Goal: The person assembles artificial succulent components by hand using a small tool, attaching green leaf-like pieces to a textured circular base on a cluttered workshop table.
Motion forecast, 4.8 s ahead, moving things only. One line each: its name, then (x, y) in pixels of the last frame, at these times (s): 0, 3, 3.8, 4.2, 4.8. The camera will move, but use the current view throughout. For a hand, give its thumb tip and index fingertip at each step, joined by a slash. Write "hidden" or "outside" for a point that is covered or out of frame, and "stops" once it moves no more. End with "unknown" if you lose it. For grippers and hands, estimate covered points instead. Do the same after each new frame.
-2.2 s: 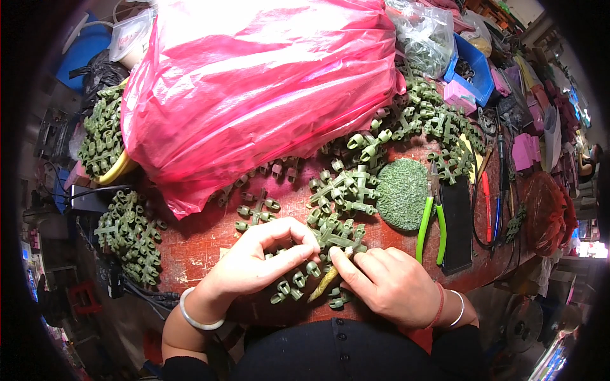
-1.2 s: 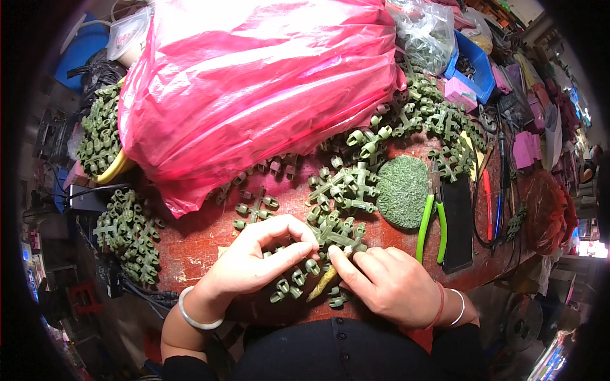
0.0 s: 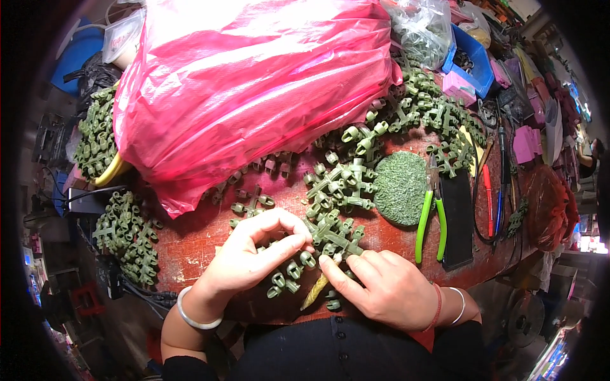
yellow tape-wrapped craft knife: (321, 282) (321, 286) (332, 280) (345, 262) (358, 239)
green plastic sprig of molded pieces: (289, 266) hidden (290, 271) (285, 270) (275, 257)
right hand: (352, 289)/(327, 259) (355, 293)/(329, 265) (365, 275)/(354, 259) (384, 245)/(383, 229) (411, 226)/(411, 207)

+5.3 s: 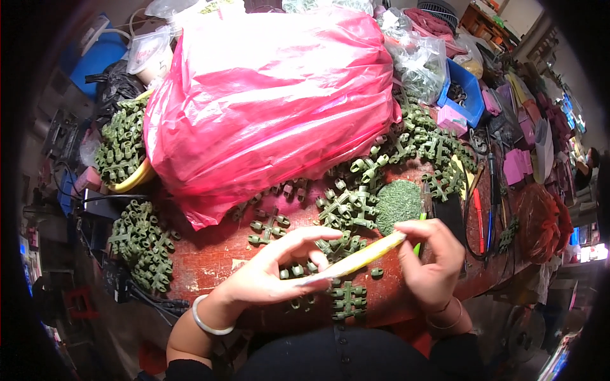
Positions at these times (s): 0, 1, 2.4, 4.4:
yellow tape-wrapped craft knife: (360, 258) (370, 247) (423, 261) (415, 271)
green plastic sprig of molded pieces: (298, 279) (303, 273) (308, 283) (317, 285)
left hand: (327, 286)/(339, 237) (306, 263)/(323, 233) (323, 267)/(333, 251) (333, 273)/(341, 257)
right hand: (404, 240)/(401, 224) (385, 275)/(371, 247) (384, 265)/(383, 256) (377, 286)/(365, 282)

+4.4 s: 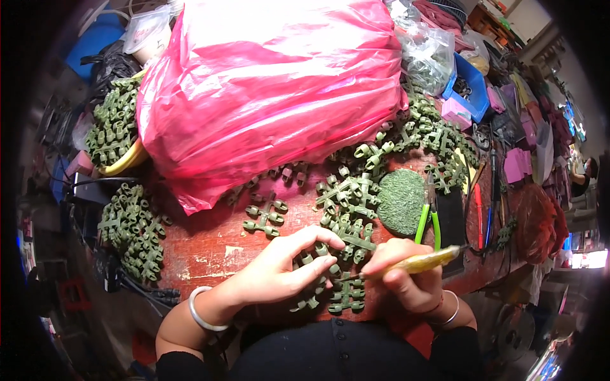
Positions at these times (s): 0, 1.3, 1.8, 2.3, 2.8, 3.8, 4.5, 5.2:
yellow tape-wrapped craft knife: (419, 263) (394, 282) (369, 275) (362, 280) (363, 280) (350, 275) stops
green plastic sprig of molded pieces: (315, 274) (307, 261) (307, 260) (294, 258) (301, 259) (298, 262) (295, 261) (291, 259)
left hand: (332, 262)/(341, 245) (322, 247)/(330, 224) (321, 245)/(329, 226) (310, 228)/(315, 224) (313, 239)/(322, 225) (316, 239)/(320, 234) (312, 233)/(318, 233) (306, 230)/(312, 230)
right hand: (380, 277)/(367, 273) (366, 298)/(362, 272) (363, 290)/(342, 272) (357, 302)/(342, 284) (359, 300)/(342, 285) (355, 290)/(338, 275) stops

